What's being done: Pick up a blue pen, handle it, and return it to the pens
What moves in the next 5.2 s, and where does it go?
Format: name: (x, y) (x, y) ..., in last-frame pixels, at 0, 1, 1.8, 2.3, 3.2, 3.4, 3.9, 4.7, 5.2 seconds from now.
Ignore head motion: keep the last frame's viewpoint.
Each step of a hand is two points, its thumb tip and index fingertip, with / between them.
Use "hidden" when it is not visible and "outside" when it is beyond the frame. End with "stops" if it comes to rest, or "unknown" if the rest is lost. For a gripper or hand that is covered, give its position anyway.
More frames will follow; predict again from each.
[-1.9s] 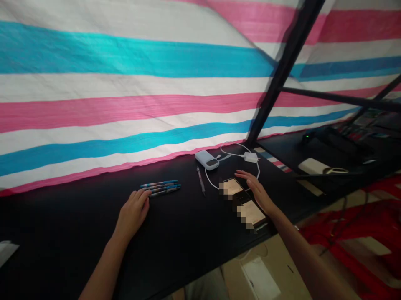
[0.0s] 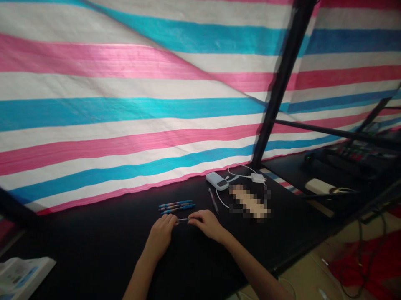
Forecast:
left hand: (175, 221)/(177, 225) (176, 224)/(177, 228) (177, 224)/(178, 230) (177, 224)/(178, 229) (173, 222)/(175, 225) (177, 224)/(179, 228) (179, 226)/(181, 229) (180, 224)/(181, 227) (182, 224)/(183, 214)
right hand: (189, 221)/(186, 221) (190, 221)/(186, 222) (188, 228)/(185, 212) (190, 223)/(185, 217) (194, 216)/(193, 218) (192, 221)/(189, 221) (193, 222)/(192, 224) (191, 219)/(189, 218) (191, 221)/(187, 219)

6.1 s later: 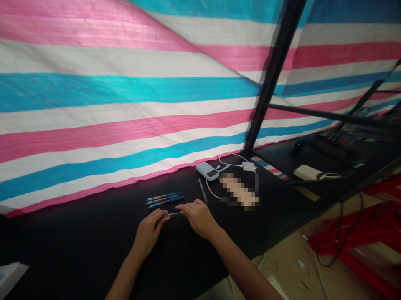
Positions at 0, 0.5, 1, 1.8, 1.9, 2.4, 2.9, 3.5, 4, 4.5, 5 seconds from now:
clear pen with dark grip: (177, 213) (176, 214) (176, 216) (174, 204) stops
left hand: (168, 216)/(170, 216) (167, 219)/(170, 214) (166, 219)/(170, 215) (161, 215)/(161, 207) (162, 216)/(162, 208) stops
right hand: (182, 213)/(177, 210) (181, 211)/(178, 215) (180, 218)/(177, 214) (254, 179)/(243, 179) (256, 178)/(246, 176) (252, 179)/(244, 184) (253, 179)/(245, 182) (251, 180)/(244, 184) (252, 181)/(244, 182) (252, 181)/(244, 180) (251, 181)/(246, 176)

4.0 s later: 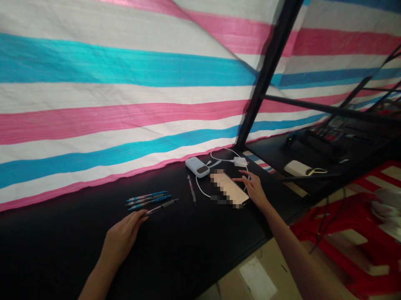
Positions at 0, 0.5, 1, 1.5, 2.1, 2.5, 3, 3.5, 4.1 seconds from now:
clear pen with dark grip: (161, 207) (161, 206) (161, 206) (170, 201) (179, 196) (177, 195) (177, 195) (175, 197) hidden
left hand: (146, 222)/(147, 211) (146, 221)/(147, 212) (145, 222)/(147, 212) (131, 217)/(128, 205) (136, 212)/(134, 203) (136, 213)/(137, 206) (136, 213)/(138, 204) (139, 214)/(139, 212) (140, 214)/(141, 208)
right hand: (243, 177)/(235, 178) (243, 178)/(235, 176) (243, 179)/(237, 173) (120, 231)/(127, 198) (152, 203)/(159, 203) (150, 206)/(157, 206) (151, 205)/(157, 206) (149, 203)/(157, 203) (186, 187)/(180, 177)

